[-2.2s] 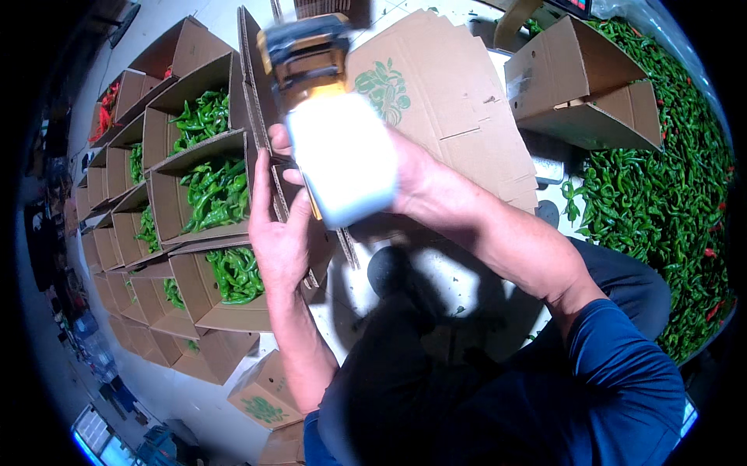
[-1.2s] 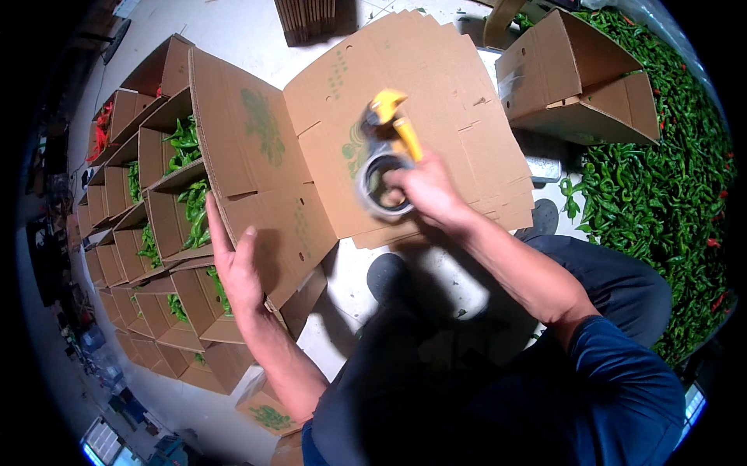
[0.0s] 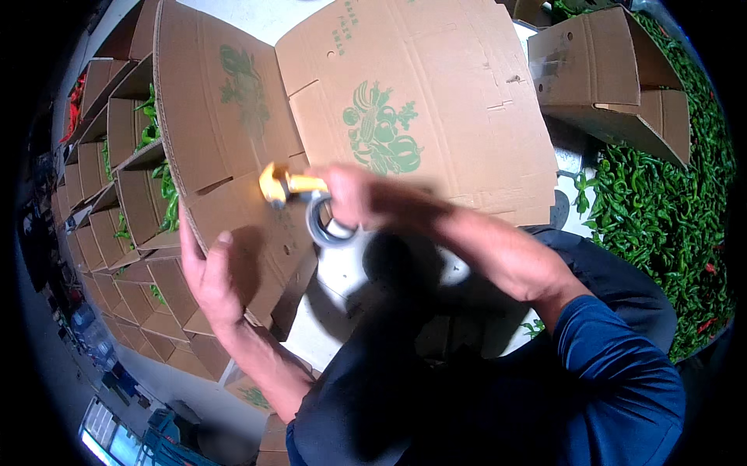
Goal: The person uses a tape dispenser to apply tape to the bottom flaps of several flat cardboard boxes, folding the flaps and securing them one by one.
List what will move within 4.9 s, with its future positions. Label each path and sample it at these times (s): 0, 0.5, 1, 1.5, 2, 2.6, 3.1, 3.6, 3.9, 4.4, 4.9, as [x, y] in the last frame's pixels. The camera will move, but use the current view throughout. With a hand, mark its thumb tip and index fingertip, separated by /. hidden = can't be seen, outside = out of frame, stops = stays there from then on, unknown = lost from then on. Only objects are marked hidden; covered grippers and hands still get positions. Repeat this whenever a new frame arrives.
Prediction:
yellow tape dispenser with tape roll: [306, 203] [316, 241] [298, 217] [349, 292] [432, 260] [290, 44] [324, 200] [477, 115] [591, 136] [466, 143] [361, 182]
flat cardboard box with green print: [231, 157] [228, 165] [223, 164] [237, 165] [243, 156] [229, 162] [218, 162] [239, 160] [250, 151] [264, 148] [183, 92]
flat cardboard box with green print: [414, 111] [414, 111] [414, 111] [414, 111] [414, 111] [414, 111] [414, 111] [414, 111] [414, 111] [414, 111] [255, 124]
left hand: [220, 240]/[189, 197] [216, 238]/[190, 201] [215, 236]/[194, 200] [216, 236]/[199, 195] [219, 231]/[205, 189] [230, 249]/[212, 205] [220, 255]/[204, 212] [226, 214]/[216, 176] [248, 186]/[203, 154] [253, 184]/[213, 139] [214, 202]/[179, 161]
right hand: [332, 207]/[307, 190] [347, 247]/[320, 210] [296, 207]/[295, 198] [368, 277]/[360, 274] [447, 261]/[427, 246] [271, 49]/[263, 44] [307, 210]/[284, 215] [466, 148]/[456, 119] [580, 165]/[565, 140] [470, 166]/[477, 143] [339, 204]/[299, 197]

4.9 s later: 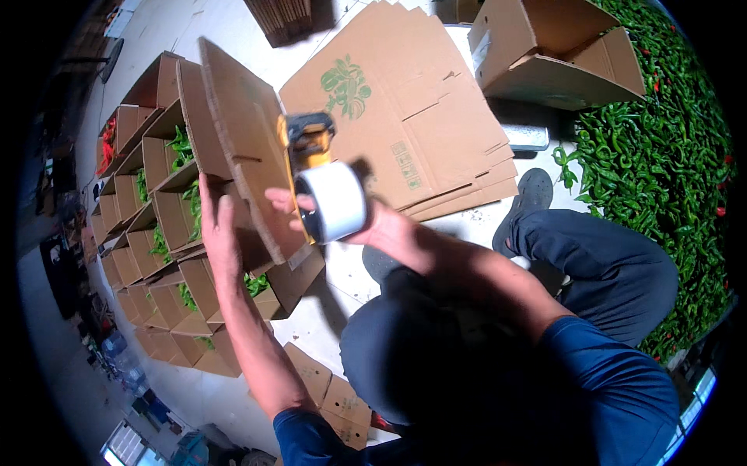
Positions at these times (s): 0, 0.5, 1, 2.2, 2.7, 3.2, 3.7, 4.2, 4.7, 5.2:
yellow tape dispenser with tape roll: [320, 177] [336, 192] [295, 206] [420, 241] [502, 122] [457, 114] [304, 171] [399, 143] [600, 193] [610, 151]
flat cardboard box with green print: [201, 134] [187, 138] [186, 146] [190, 160] [195, 143] [197, 167] hidden hidden hidden hidden
flat cardboard box with green print: [251, 151] [248, 179] [238, 183] [250, 178] [256, 157] [248, 170] hidden hidden hidden hidden
pile of flat cardboard boxes: [403, 116] [403, 116] [403, 116] [403, 116] [403, 116] [350, 127] [264, 169] [266, 143] [254, 128] [264, 122]
left hand: [226, 201]/[203, 180] [238, 217]/[197, 185] [236, 222]/[196, 188] [231, 216]/[197, 185] [233, 194]/[233, 182] [235, 202]/[231, 189] [261, 214]/[191, 191] [252, 175]/[189, 162] [235, 149]/[187, 144] [279, 204]/[222, 197]
right hand: [303, 192]/[281, 194] [342, 207]/[335, 178] [316, 214]/[301, 184] [437, 232]/[423, 231] [503, 139]/[496, 134] [440, 137]/[416, 128] [293, 174]/[280, 177] [393, 163]/[379, 153] [598, 227]/[581, 199] [618, 185]/[604, 156]

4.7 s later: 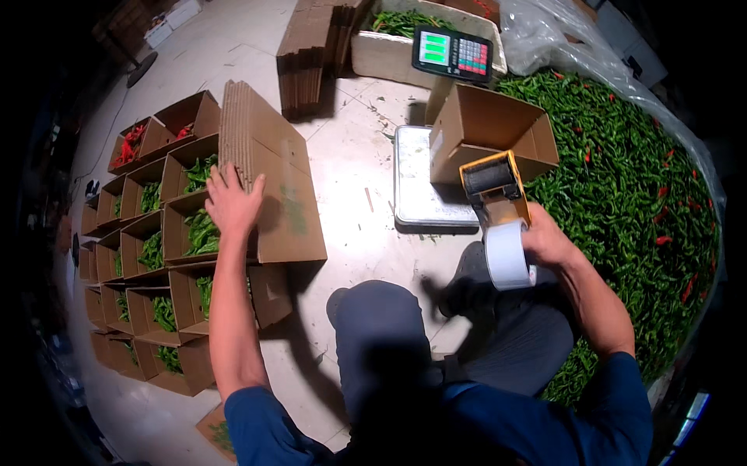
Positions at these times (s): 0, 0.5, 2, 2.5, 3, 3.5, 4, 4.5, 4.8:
yellow tape dispenser with tape roll: [501, 219] [514, 198] [493, 237] [474, 205] [477, 204] [478, 206] [484, 209] [470, 280] [401, 205]
bundle of flat cardboard boxes: [289, 61] [289, 61] [289, 61] [301, 34] [296, 37] [316, 43] [342, 85] [335, 157] [345, 151]
left hand: [263, 182]/[227, 164] [284, 230]/[250, 207] [294, 53]/[277, 45] [284, 58]/[272, 50] [277, 58]/[253, 59] [308, 50]/[278, 55] [322, 129]/[281, 111] [297, 209]/[268, 171] [303, 166]/[286, 131]
right hand: [501, 240]/[489, 226] [522, 219]/[511, 203] [516, 241]/[500, 218] [496, 205]/[479, 187] [498, 204]/[481, 187] [501, 207]/[484, 186] [501, 222]/[485, 196] [473, 288]/[472, 285] [406, 218]/[405, 213]

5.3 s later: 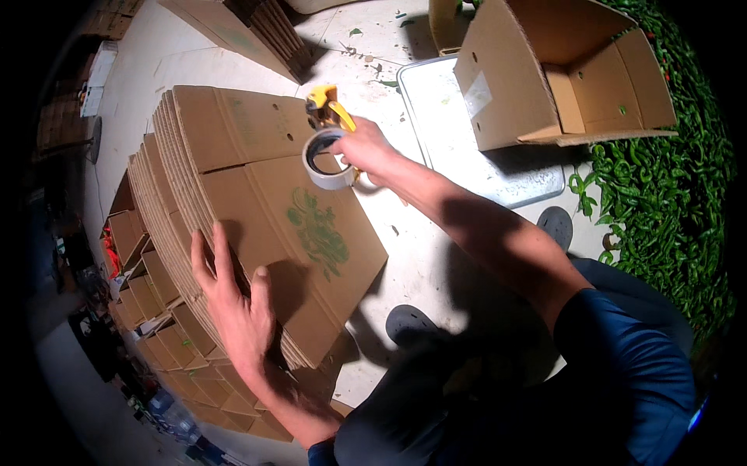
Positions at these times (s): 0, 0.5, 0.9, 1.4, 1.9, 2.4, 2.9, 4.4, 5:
yellow tape dispenser with tape roll: [330, 136] [288, 134] [313, 158] [355, 186] [420, 273] [397, 281] [387, 343] [424, 173] [467, 113]
bundle of flat cardboard boxes: [266, 216] [260, 212] [272, 222] [302, 214] [296, 208] [240, 206] [246, 226] [268, 219] [335, 182]
single flat cardboard box with green print: [280, 216] [280, 216] [280, 216] [308, 211] [316, 200] [272, 196] [392, 200] [373, 107] [373, 107]
left hand: [256, 270]/[217, 224] [262, 276]/[223, 224] [267, 267]/[222, 221] [271, 253]/[243, 193] [300, 231]/[262, 184] [314, 232]/[251, 187] [252, 250]/[229, 208] [290, 252]/[213, 217] [443, 237]/[359, 200]
right hand: [335, 150]/[329, 136] [303, 132]/[287, 112] [331, 161]/[311, 154] [368, 167]/[349, 178] [419, 250]/[413, 248] [413, 324]/[393, 316] [428, 352]/[403, 311] [410, 197]/[388, 185] [447, 142]/[428, 115]

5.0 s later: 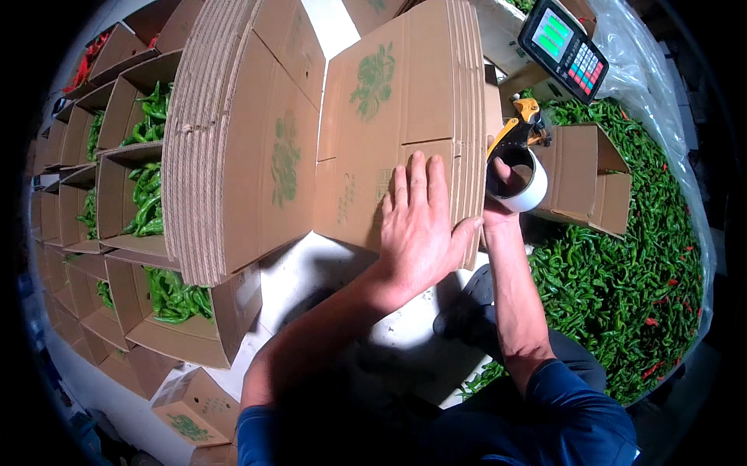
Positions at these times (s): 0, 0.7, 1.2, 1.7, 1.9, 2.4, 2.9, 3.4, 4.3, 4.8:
yellow tape dispenser with tape roll: [518, 156] [512, 155] [515, 159] [518, 163] [517, 162] [506, 166] [512, 164] [519, 166] [514, 170] [433, 156]
bundle of flat cardboard boxes: [403, 134] [425, 134] [435, 147] [424, 152] [429, 150] [441, 141] [432, 149] [416, 159] [439, 144] [425, 137]
left hand: [471, 221]/[429, 157] [348, 206]/[363, 140] [323, 210]/[275, 131] [274, 196]/[278, 124] [260, 199]/[277, 126] [283, 181]/[278, 128] [341, 225]/[272, 134] [254, 186]/[265, 123] [234, 188]/[260, 127] [259, 187]/[268, 116]
right hand: [495, 164]/[489, 141] [482, 165]/[476, 139] [489, 168]/[474, 141] [490, 170]/[477, 145] [484, 170]/[474, 141] [495, 160]/[468, 142] [493, 170]/[471, 145] [493, 176]/[489, 147] [501, 174]/[481, 148] [450, 185]/[463, 163]

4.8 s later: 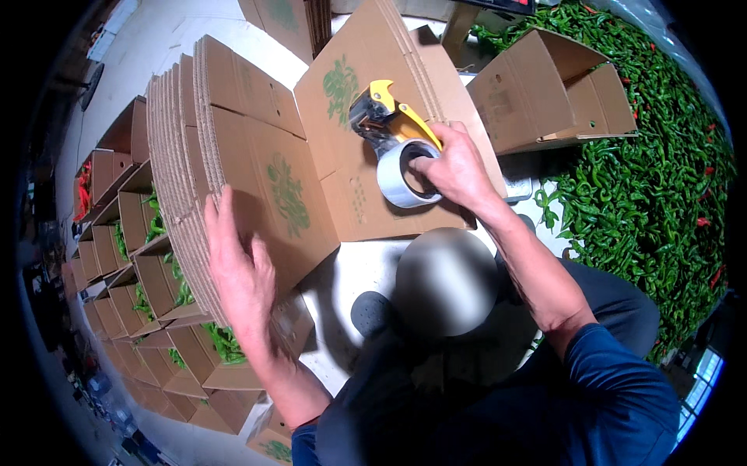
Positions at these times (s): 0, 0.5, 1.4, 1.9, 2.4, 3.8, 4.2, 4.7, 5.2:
yellow tape dispenser with tape roll: [394, 142] [389, 120] [600, 454] [326, 104] [367, 148] [360, 161] [336, 135] [320, 144] [316, 145]
bundle of flat cardboard boxes: [379, 128] [387, 134] [381, 435] [293, 185] [268, 144] [310, 218] [298, 211] [297, 210] [302, 219]
left hand: [250, 236]/[230, 185] [263, 217]/[243, 169] [265, 197]/[253, 158] [253, 197]/[254, 171] [278, 213]/[228, 173] [287, 248]/[248, 192] [290, 251]/[253, 197] [287, 253]/[247, 198] [289, 268]/[244, 200]
right hand: [422, 162]/[427, 135] [425, 147]/[426, 126] unknown

